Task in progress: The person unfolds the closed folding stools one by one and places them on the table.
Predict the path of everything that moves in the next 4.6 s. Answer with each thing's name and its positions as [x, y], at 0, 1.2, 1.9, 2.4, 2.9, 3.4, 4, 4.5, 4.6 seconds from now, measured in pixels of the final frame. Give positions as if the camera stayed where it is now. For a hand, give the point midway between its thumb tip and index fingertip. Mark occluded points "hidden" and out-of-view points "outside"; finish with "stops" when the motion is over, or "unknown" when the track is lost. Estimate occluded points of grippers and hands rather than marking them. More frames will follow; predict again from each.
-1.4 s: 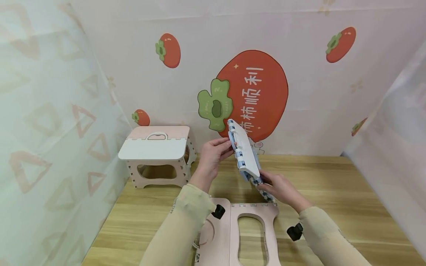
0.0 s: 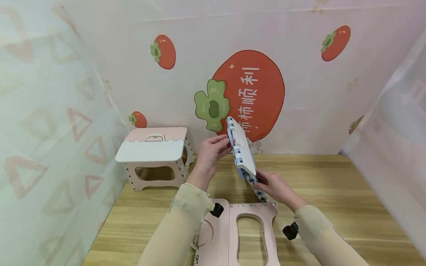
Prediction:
blue and white folding stool: [246, 157] [247, 156] [249, 156] [252, 156] [254, 155] [257, 155] [259, 154] stops
left hand: [227, 138] [229, 137] [230, 139] [236, 158] [250, 171] [257, 174] [260, 175] stops
right hand: [249, 179] [249, 178] [253, 178] [255, 178] [257, 178] [260, 178] [260, 178] stops

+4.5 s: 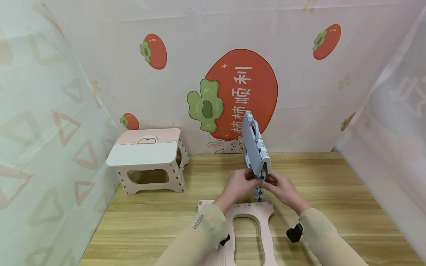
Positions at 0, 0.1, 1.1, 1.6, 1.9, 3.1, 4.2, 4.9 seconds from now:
left hand: [259, 176] [258, 176] [257, 179] [256, 180] [256, 179] [250, 179] stops

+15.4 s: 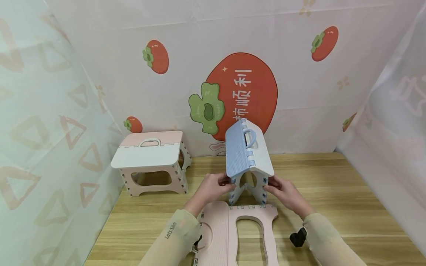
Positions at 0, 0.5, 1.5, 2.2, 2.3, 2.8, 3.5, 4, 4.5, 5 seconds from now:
left hand: [232, 184] [231, 184] [230, 184] [230, 184] [230, 184] [224, 179] [220, 157] [231, 151] [238, 148] [238, 150]
right hand: [262, 182] [262, 182] [262, 182] [262, 183] [262, 183] [267, 180] [274, 160] [261, 152] [252, 150] unknown

